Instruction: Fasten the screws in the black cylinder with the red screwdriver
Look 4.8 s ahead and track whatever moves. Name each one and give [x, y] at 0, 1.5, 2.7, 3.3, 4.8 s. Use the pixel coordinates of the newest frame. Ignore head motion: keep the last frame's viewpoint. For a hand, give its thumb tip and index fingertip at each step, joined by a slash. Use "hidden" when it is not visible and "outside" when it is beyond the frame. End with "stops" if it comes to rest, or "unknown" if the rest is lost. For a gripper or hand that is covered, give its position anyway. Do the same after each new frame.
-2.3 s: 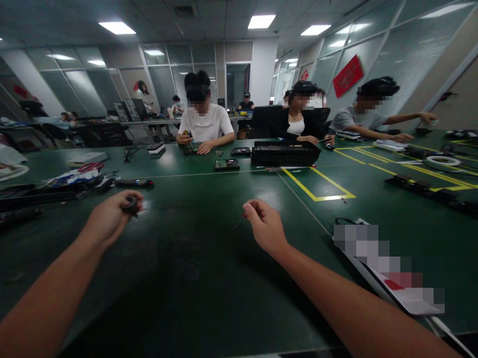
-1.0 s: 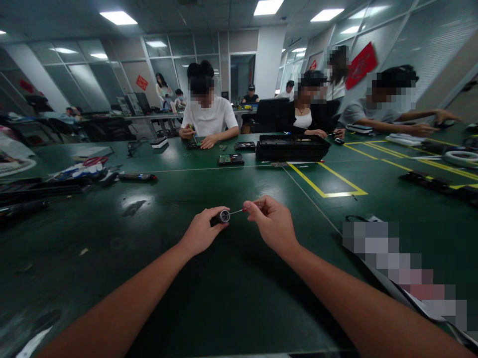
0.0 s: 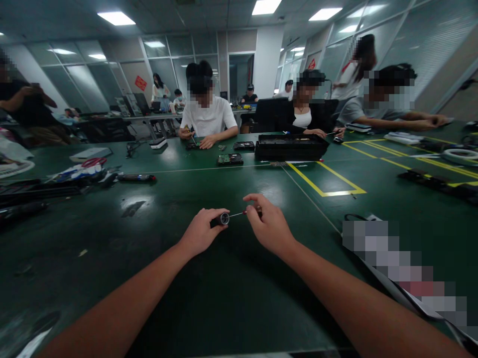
right hand: [247, 207]/[242, 200] [257, 193]/[253, 199] [248, 200]/[247, 207] [248, 205]/[241, 198] [251, 200]/[250, 203]

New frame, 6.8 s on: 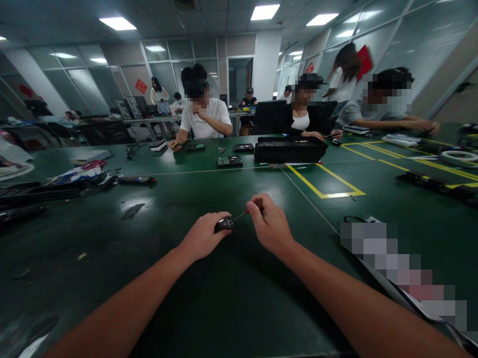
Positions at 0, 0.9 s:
black cylinder with silver end: [224, 224] [218, 216]
left hand: [229, 231]/[232, 218] [224, 221]/[224, 208]

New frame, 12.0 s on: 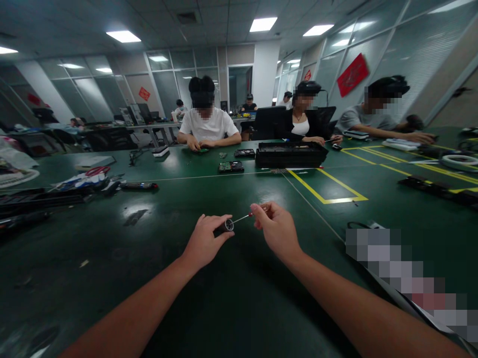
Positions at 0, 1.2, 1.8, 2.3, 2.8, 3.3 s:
right hand: [252, 204]/[253, 212] [254, 210]/[249, 205] [263, 200]/[260, 206] [256, 207]/[253, 212] [254, 210]/[251, 214] [259, 204]/[255, 203]

